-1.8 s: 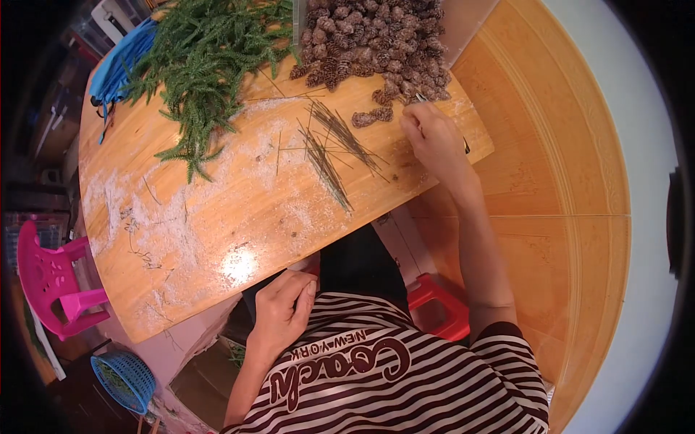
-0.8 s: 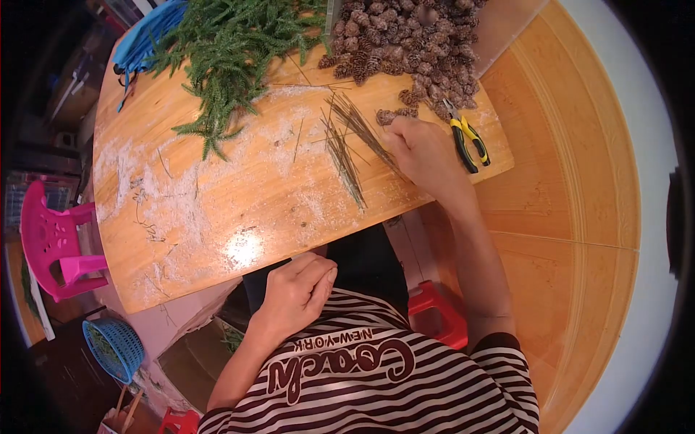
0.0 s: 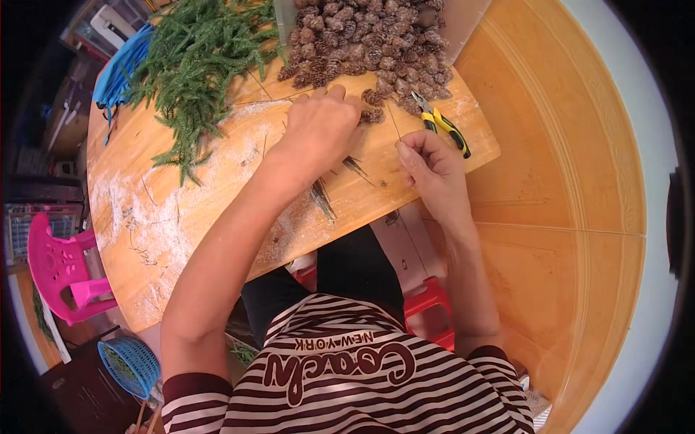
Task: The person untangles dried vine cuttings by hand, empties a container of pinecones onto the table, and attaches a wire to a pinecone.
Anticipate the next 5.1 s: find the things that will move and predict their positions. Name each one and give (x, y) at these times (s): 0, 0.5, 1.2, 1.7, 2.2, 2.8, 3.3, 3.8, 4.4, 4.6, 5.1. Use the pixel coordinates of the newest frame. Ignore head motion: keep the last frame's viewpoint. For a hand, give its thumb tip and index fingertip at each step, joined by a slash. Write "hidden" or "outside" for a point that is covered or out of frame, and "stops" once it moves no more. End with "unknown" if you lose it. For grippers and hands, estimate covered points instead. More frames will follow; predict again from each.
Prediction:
small brown pinecone: (326, 137) (298, 159) (245, 232) (248, 241) (262, 248) (258, 247) (262, 243) (263, 252) (279, 251) (286, 253) (314, 271)
thin brown wire: (394, 124) (347, 142) (234, 230) (234, 235) (242, 241) (250, 244) (254, 246) (261, 248) (266, 235) (273, 235) (321, 274)
left hand: (352, 123)/(349, 109) (285, 149)/(295, 141) (223, 246)/(230, 219) (229, 254)/(235, 224) (238, 240)/(251, 235) (233, 233)/(253, 237) (236, 231)/(250, 233) (243, 227)/(260, 237) (261, 233)/(279, 240) (266, 239)/(284, 243) (325, 282)/(318, 259)
right hand: (400, 148)/(397, 148) (360, 179)/(355, 172) (259, 259)/(253, 257) (264, 260)/(259, 258) (275, 266)/(271, 263) (281, 268)/(278, 264) (278, 265)/(281, 261) (284, 264)/(285, 261) (303, 269)/(302, 266) (310, 267)/(308, 264) (342, 276)/(344, 272)

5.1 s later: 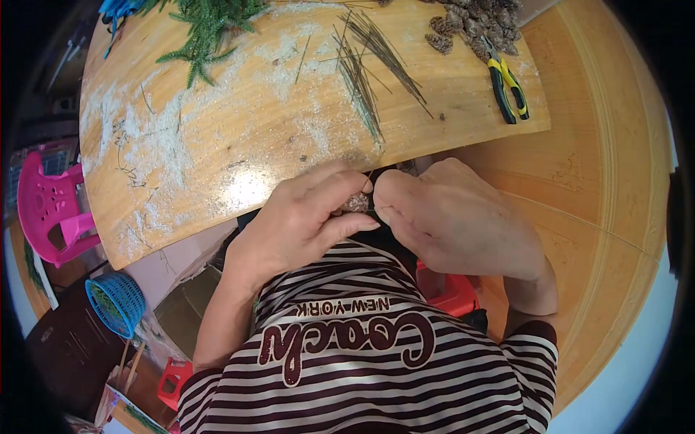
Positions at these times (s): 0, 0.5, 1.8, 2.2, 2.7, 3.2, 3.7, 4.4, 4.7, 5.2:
small brown pinecone: (355, 203) (344, 197) (320, 194) (314, 193) (326, 210) (329, 211) (334, 215) (340, 229) (342, 230) (334, 225)
thin brown wire: (367, 207) (359, 210) (330, 186) (338, 184) (335, 193) (336, 199) (343, 200) (353, 219) (357, 223) (343, 217)
left hand: (370, 220)/(364, 188) (355, 213)/(356, 179) (336, 211)/(336, 181) (324, 206)/(335, 186) (324, 220)/(341, 199) (323, 225)/(343, 197) (327, 226)/(350, 203) (339, 241)/(360, 220) (344, 244)/(359, 223) (328, 231)/(351, 230)
right hand: (395, 214)/(402, 209) (395, 205)/(395, 195) (324, 199)/(335, 187) (356, 209)/(351, 165) (341, 203)/(341, 189) (340, 201)/(343, 193) (346, 203)/(347, 198) (359, 211)/(357, 212) (363, 214)/(362, 217) (349, 231)/(358, 228)

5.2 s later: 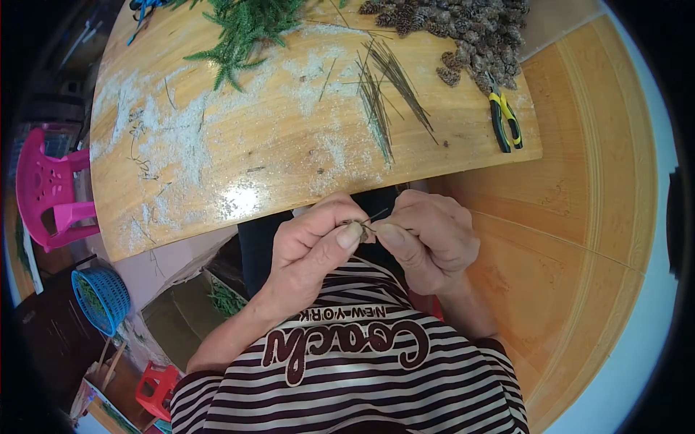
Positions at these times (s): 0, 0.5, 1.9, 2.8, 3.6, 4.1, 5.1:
small brown pinecone: (356, 229) (353, 237) (333, 245) (338, 220) (346, 220) (350, 207) hidden
thin brown wire: (367, 221) (356, 227) (338, 245) (344, 203) (354, 216) (352, 194) (339, 160)
left hand: (353, 233)/(370, 235) (342, 224)/(364, 229) (332, 250)/(351, 250) (341, 234)/(341, 195) (355, 233)/(354, 215) (348, 194)/(357, 199) (336, 183)/(328, 169)
right hand: (375, 232)/(380, 231) (356, 237)/(361, 227) (360, 246)/(345, 232) (358, 224)/(366, 216) (368, 221)/(381, 218) (362, 204)/(371, 199) (347, 181)/(362, 172)

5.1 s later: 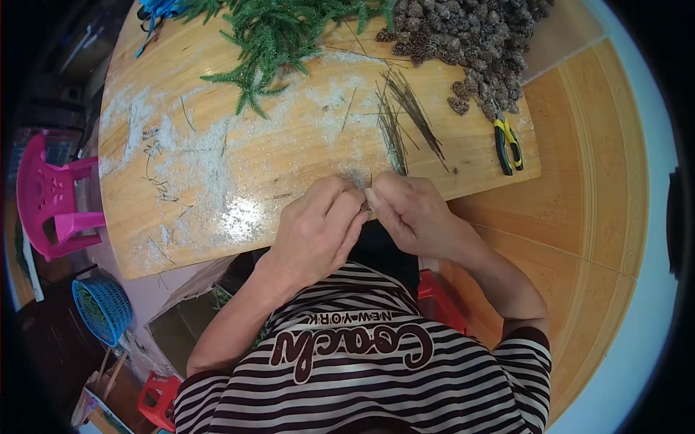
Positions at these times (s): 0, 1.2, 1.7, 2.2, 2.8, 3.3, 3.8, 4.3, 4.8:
small brown pinecone: hidden (331, 233) (339, 239) (347, 244) hidden hidden (336, 237) (340, 227) (343, 219)
thin brown wire: (367, 193) (353, 223) (356, 241) (356, 237) (359, 232) (346, 218) (337, 210) (331, 194) (335, 202)
left hand: (365, 215)/(358, 202) (345, 237)/(348, 223) (354, 249)/(356, 237) (354, 247)/(362, 242) (354, 245)/(359, 246) (345, 236)/(346, 230) (334, 221)/(337, 216) (322, 204)/(327, 197) (293, 185)/(297, 177)
right hand: (373, 211)/(387, 203) (381, 225)/(383, 206) (373, 250)/(384, 239) (366, 234)/(373, 227) (365, 237)/(373, 243) (356, 221)/(363, 230) (346, 211)/(356, 222) (333, 229)/(324, 206) (344, 228)/(335, 209)

